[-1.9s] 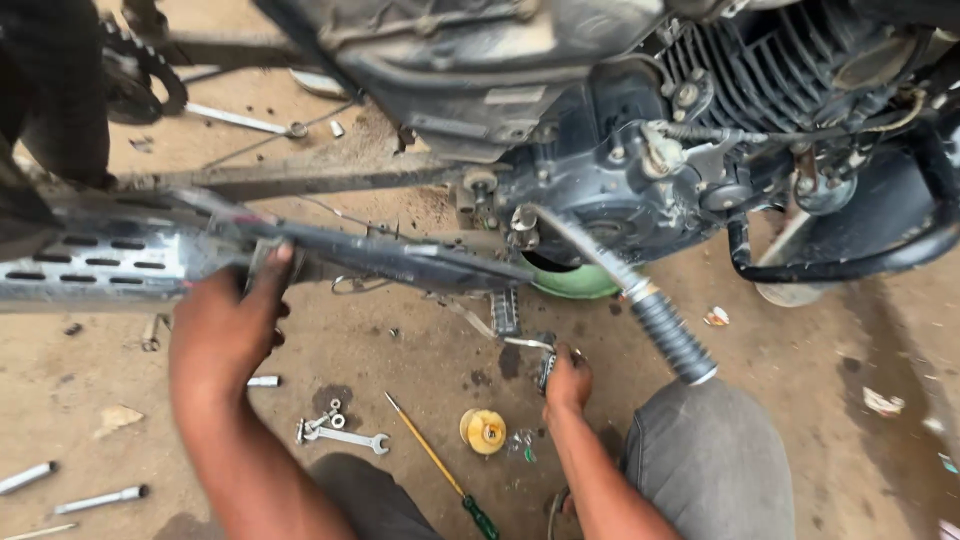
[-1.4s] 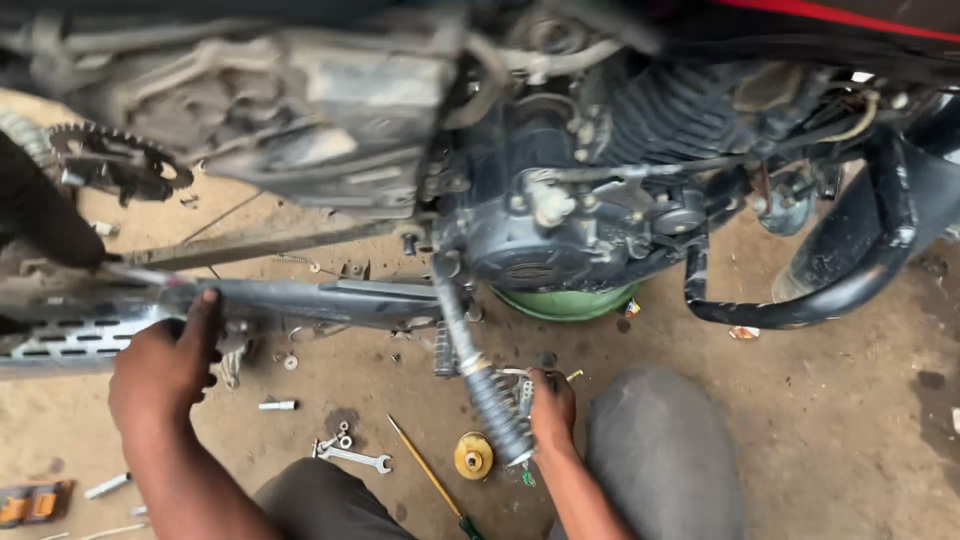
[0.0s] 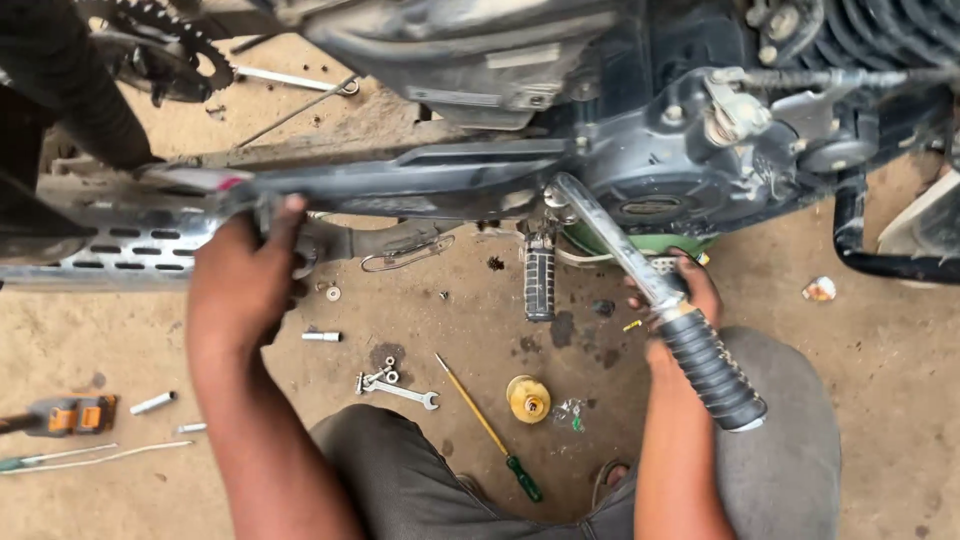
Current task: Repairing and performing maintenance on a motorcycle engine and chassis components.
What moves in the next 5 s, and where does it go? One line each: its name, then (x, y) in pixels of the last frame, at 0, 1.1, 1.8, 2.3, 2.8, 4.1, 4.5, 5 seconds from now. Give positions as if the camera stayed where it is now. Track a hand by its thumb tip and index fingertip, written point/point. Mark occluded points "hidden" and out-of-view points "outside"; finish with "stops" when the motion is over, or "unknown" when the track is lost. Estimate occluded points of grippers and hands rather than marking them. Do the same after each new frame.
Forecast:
black footrest bracket with foot pegs: (405, 186) (377, 182) (381, 176) (382, 177) (399, 171) (376, 187) (359, 177) (341, 173)
metal brake pedal: (657, 276) (656, 263) (650, 271) (654, 265) (662, 256) (651, 252) (630, 267) (621, 278)
left hand: (294, 201)/(276, 232) (285, 214)/(250, 220) (273, 195)/(242, 215) (282, 194)/(255, 223) (254, 177)/(271, 210) (240, 220)/(269, 201) (211, 209)/(249, 177) (176, 193)/(239, 201)
right hand: (687, 265)/(671, 256) (665, 266)/(658, 239) (648, 262)/(650, 249) (653, 256)/(654, 239) (661, 247)/(662, 235) (660, 239)/(661, 234) (648, 251)/(638, 241) (632, 260)/(634, 252)

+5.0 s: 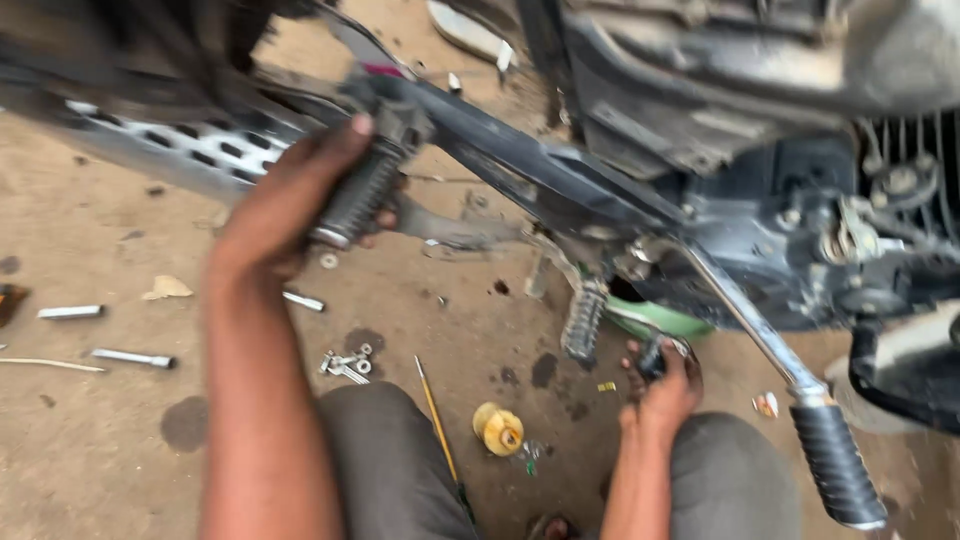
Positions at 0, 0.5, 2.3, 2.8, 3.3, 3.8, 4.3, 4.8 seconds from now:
black footrest bracket with foot pegs: (518, 168) (522, 173) (541, 166) (536, 175) (530, 187) stops
metal brake pedal: (658, 357) (655, 353) (680, 335) (658, 336) stops
left hand: (372, 122)/(393, 152) (412, 148)/(372, 133) (426, 172)/(394, 130) unknown
right hand: (672, 343)/(672, 337) (663, 339)/(671, 330) (679, 324)/(703, 323) (678, 352)/(643, 333) (505, 363)/(481, 367) (336, 378)/(351, 359) (344, 382)/(347, 367) (341, 382)/(350, 359)

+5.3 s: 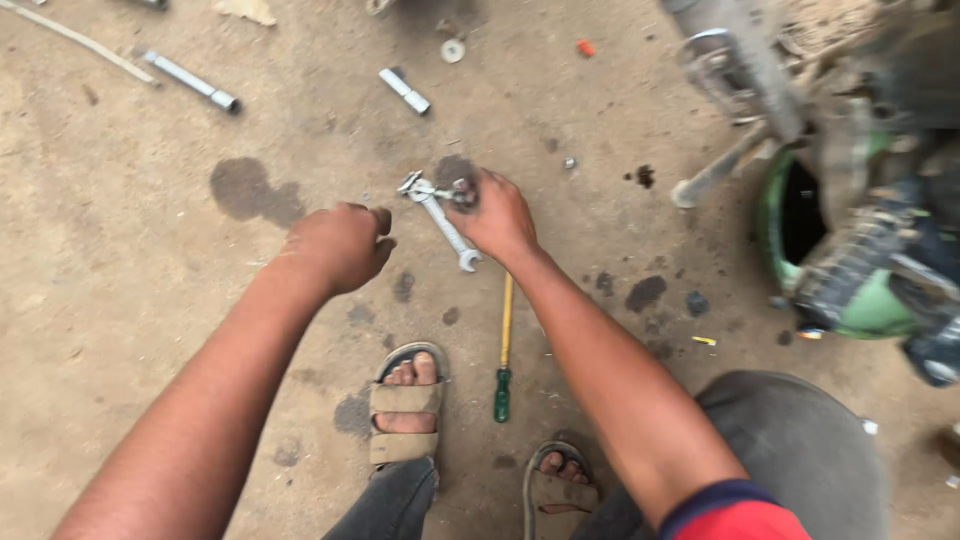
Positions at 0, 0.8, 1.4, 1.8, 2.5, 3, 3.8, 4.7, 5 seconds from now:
large silver hex nut: (459, 195) (837, 97) (938, 131) (938, 121) (946, 117) (944, 111) (954, 116) (951, 101) outside
left hand: (386, 248)/(376, 233) outside outside outside outside outside outside outside outside
right hand: (449, 205)/(474, 193) (738, 256)/(759, 216) (711, 250)/(728, 221) (717, 254)/(736, 225) (713, 252)/(723, 225) stops

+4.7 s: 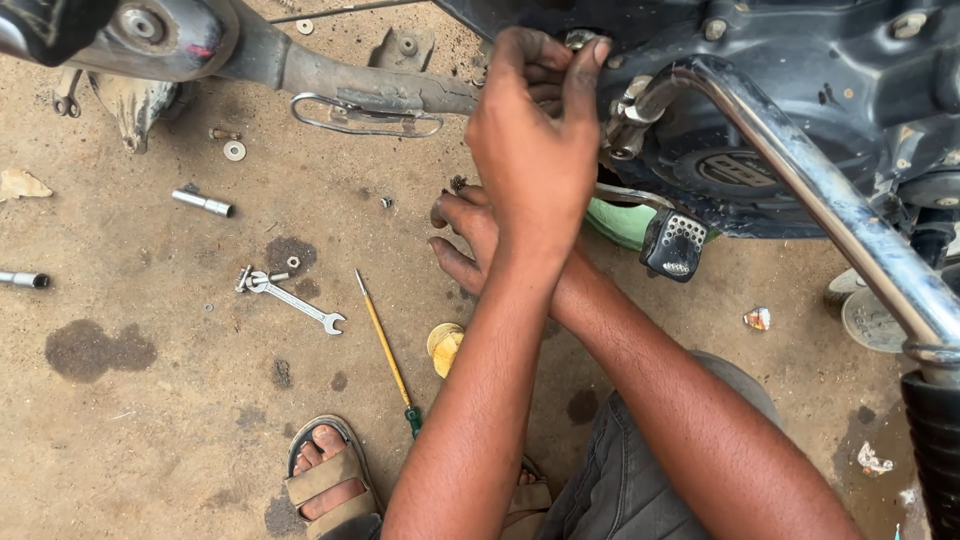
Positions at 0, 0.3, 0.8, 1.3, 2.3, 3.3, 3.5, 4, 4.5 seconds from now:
large silver hex nut: (582, 42) (588, 50) (584, 43) (581, 48) (571, 56) (558, 61) stops
left hand: (603, 56)/(570, 67) (611, 47)/(565, 53) (624, 42)/(570, 55) (596, 56)/(556, 71) (606, 58)/(573, 92) (583, 76)/(560, 102) (577, 71)/(558, 96) (578, 71)/(554, 93) (586, 71)/(548, 87)
right hand: (444, 247)/(448, 219) (444, 244)/(446, 216) (445, 246)/(449, 216) (459, 243)/(458, 210) (440, 258)/(450, 228) (426, 269)/(429, 236) stops

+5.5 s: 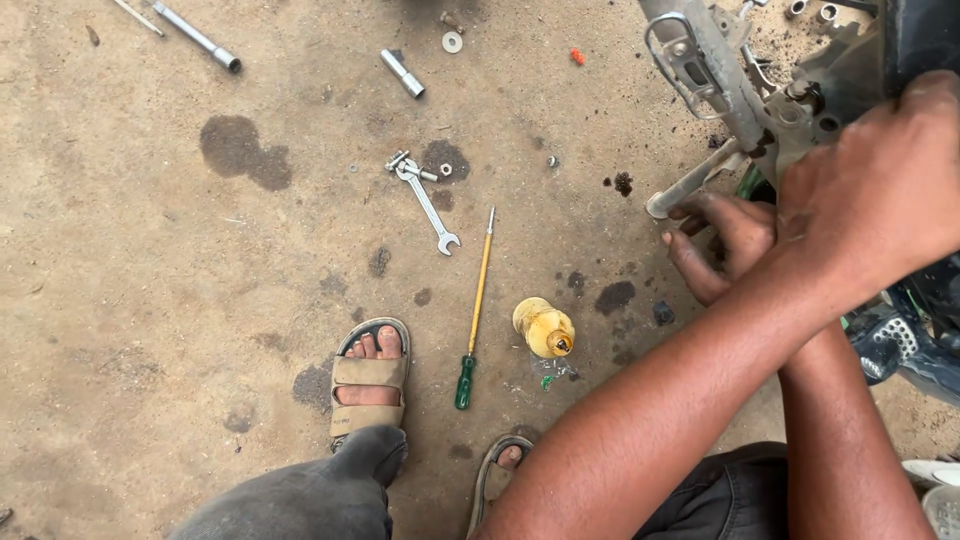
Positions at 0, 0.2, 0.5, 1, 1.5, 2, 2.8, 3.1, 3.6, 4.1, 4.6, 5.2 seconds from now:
left hand: outside/(923, 131) outside/(934, 151) outside/(927, 117) outside/(929, 145) outside outside/(925, 148) outside/(957, 98) outside/(942, 112) outside/(956, 94) (947, 82)/(942, 79) outside/(940, 79) outside/(939, 76)
right hand: (672, 240)/(684, 209) (672, 245)/(686, 214) (675, 244)/(685, 212) (675, 247)/(695, 216) (665, 236)/(692, 199) (686, 212)/(699, 200) (699, 224)/(709, 196) (685, 222)/(701, 196) (682, 227)/(706, 198) (676, 239)/(706, 221) (687, 217)/(703, 196) (673, 220)/(699, 197)

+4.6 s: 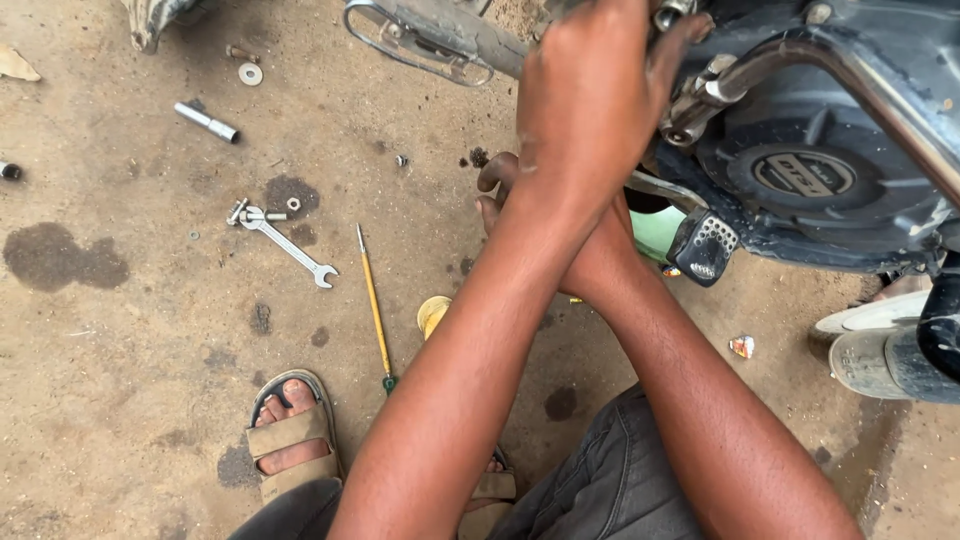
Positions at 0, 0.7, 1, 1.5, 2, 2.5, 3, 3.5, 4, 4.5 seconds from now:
large silver hex nut: (674, 10) outside (661, 9) (663, 6) (664, 4) (671, 5) (678, 7) (685, 9) outside outside
left hand: (684, 33)/(636, 12) (687, 10)/(635, 9) (702, 11)/outside (701, 19)/(638, 11) (682, 10)/(637, 8) (669, 23)/(640, 22) (670, 41)/(619, 52) (712, 22)/(643, 6) (716, 12)/(635, 11) (710, 14)/outside
right hand: (485, 209)/(497, 182) (475, 217)/(498, 183) (476, 222)/(494, 191) (478, 218)/(497, 178) (490, 215)/(501, 179) (498, 206)/(516, 190) (509, 209)/(529, 197) (512, 209)/(520, 181) (496, 214)/(515, 178) (486, 220)/(504, 179)

